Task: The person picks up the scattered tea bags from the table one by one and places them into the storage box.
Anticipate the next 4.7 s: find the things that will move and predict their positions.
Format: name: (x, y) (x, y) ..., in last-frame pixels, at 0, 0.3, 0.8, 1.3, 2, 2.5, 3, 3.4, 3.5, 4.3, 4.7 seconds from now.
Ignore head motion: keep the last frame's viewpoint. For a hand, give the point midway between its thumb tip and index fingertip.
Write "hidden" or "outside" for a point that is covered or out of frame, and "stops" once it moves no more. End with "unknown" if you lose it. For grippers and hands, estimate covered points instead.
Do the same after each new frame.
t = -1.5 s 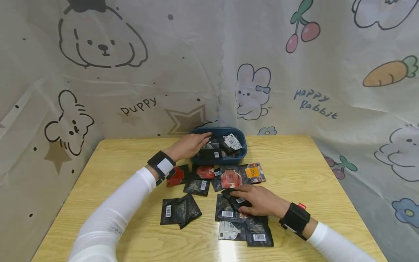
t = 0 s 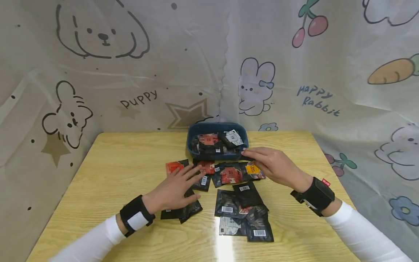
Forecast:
black tea bag: (246, 154) (237, 139) (230, 138) (224, 139) stops
black tea bag: (191, 209) (191, 207) (193, 204) (194, 207) (197, 159) (203, 139) (209, 140) stops
black tea bag: (247, 194) (247, 194) (247, 194) (247, 194) (246, 198) (246, 200) (244, 196) (243, 195) (243, 193) (248, 148) (238, 127)
black tea bag: (170, 214) (170, 214) (170, 214) (170, 214) (170, 214) (170, 214) (170, 214) (170, 214) (170, 214) (196, 211) (194, 214)
left hand: (198, 182) (191, 204) (191, 203) (187, 199) (186, 162) (202, 137) (209, 136) (211, 143) (210, 150) (199, 213) (194, 209)
right hand: (242, 157) (236, 140) (225, 131) (218, 144) (236, 198) (236, 201) (237, 197) (237, 196) (238, 194) (244, 151) (231, 129)

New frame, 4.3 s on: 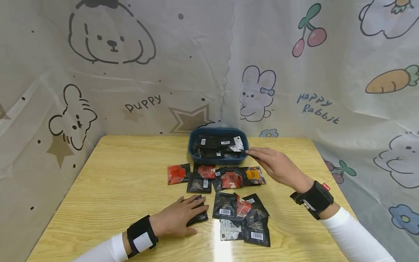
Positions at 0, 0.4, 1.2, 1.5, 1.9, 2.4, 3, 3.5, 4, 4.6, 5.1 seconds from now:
black tea bag: (249, 152) (240, 132) (226, 143) stops
black tea bag: (198, 213) (196, 215) (198, 212) (198, 201) (193, 166) (197, 155) (208, 145) stops
black tea bag: (256, 206) (256, 206) (256, 206) (256, 206) (256, 206) (256, 206) (254, 212) (253, 209) (250, 205) (252, 165) (238, 138)
black tea bag: (225, 206) (225, 206) (225, 206) (225, 206) (225, 206) (225, 206) (225, 206) (225, 206) (220, 204) (216, 201) (211, 205)
left hand: (200, 216) (195, 212) (192, 210) (193, 201) (188, 168) (194, 156) (207, 145) (211, 155) (222, 202) (217, 199) (209, 201)
right hand: (245, 155) (232, 133) (217, 144) (222, 149) (233, 175) (241, 214) (238, 206) (242, 202) (244, 202) (248, 165) (232, 139)

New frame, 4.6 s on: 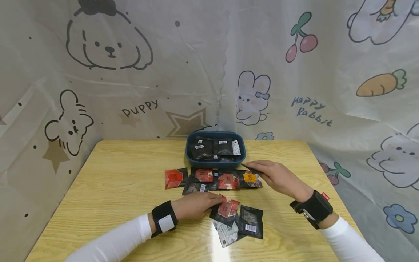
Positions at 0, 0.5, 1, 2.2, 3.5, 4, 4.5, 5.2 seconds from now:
black tea bag: (249, 167) (234, 141) (223, 147) (232, 149) (232, 149) (232, 149) (232, 149) hidden
black tea bag: (213, 204) (209, 207) (201, 209) (208, 149) (203, 147) stops
red and black tea bag: (227, 210) (227, 210) (227, 210) (227, 214) (219, 211) (223, 198) (229, 155) (223, 149)
left hand: (214, 202) (207, 204) (199, 204) (204, 147) (207, 168) (206, 184) stops
right hand: (245, 167) (229, 141) (219, 145) (218, 213) (217, 209) (223, 195) (227, 156) (218, 153)

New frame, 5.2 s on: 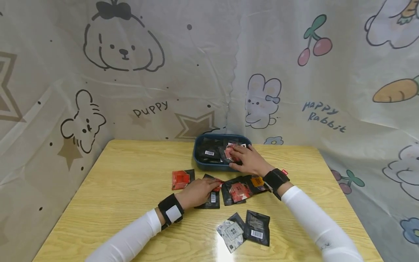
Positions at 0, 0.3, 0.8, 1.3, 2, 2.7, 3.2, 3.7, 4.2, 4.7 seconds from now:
red and black tea bag: (215, 184) (216, 184) (216, 158) (214, 141) (213, 144) (213, 144) (213, 144) (213, 144) (213, 144) hidden
red and black tea bag: (238, 191) (238, 191) (240, 194) (237, 195) (237, 193) (239, 144) (233, 145) (230, 151) stops
black tea bag: (209, 200) (209, 200) (209, 200) (209, 200) (209, 200) (210, 200) (206, 202) (206, 198) (206, 148) (216, 147)
left hand: (212, 184) (211, 183) (211, 159) (212, 141) (210, 156) (207, 203) (201, 198) (199, 194) (199, 149) (211, 142)
right hand: (225, 156) (227, 159) (232, 191) (231, 193) (231, 189) (237, 144) (226, 141) (223, 152) (239, 167) (241, 193)

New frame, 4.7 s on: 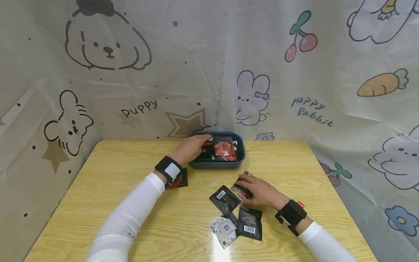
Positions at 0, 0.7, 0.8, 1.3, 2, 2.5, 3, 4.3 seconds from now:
orange-label floral tea bag: (244, 186) (243, 184) (243, 185) (241, 183) (232, 145) (223, 141) (226, 147) (229, 148)
bright red-orange tea bag: (178, 180) (178, 180) (178, 180) (181, 178) (181, 185) (190, 197) (189, 178) (199, 143)
black tea bag with red front: (249, 223) (249, 223) (249, 223) (249, 223) (249, 223) (249, 223) (249, 223) (248, 213)
left hand: (202, 140) (207, 147) (205, 149) (184, 174) (178, 185) (184, 195) (183, 177) (205, 150)
right hand: (233, 190) (234, 187) (235, 187) (237, 179) (230, 146) (218, 141) (220, 153) (233, 195)

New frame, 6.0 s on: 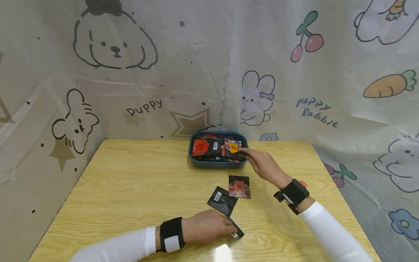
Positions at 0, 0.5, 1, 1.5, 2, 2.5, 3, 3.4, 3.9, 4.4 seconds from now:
black tea bag with red front: (240, 154) (230, 142) (230, 150) (237, 149) (237, 149) (237, 149) (237, 149) (237, 149) (237, 149) hidden
white patterned tea bag: (235, 230) (226, 227) (214, 194) (211, 142) (214, 143) (212, 147) stops
red and black tea bag: (239, 187) (239, 187) (239, 187) (245, 185) (248, 185) (244, 184) (241, 189) (239, 164) (225, 138) (219, 143)
black tea bag: (223, 201) (223, 201) (223, 201) (223, 201) (223, 201) (223, 201) (224, 201) (226, 200) (224, 208) (226, 215)
left hand: (228, 230) (216, 223) (211, 192) (207, 143) (210, 141) (217, 149) (221, 190) (226, 205) (222, 210) (220, 212)
right hand: (238, 153) (226, 142) (225, 151) (230, 180) (231, 192) (232, 191) (240, 188) (246, 168) (235, 143) (217, 141)

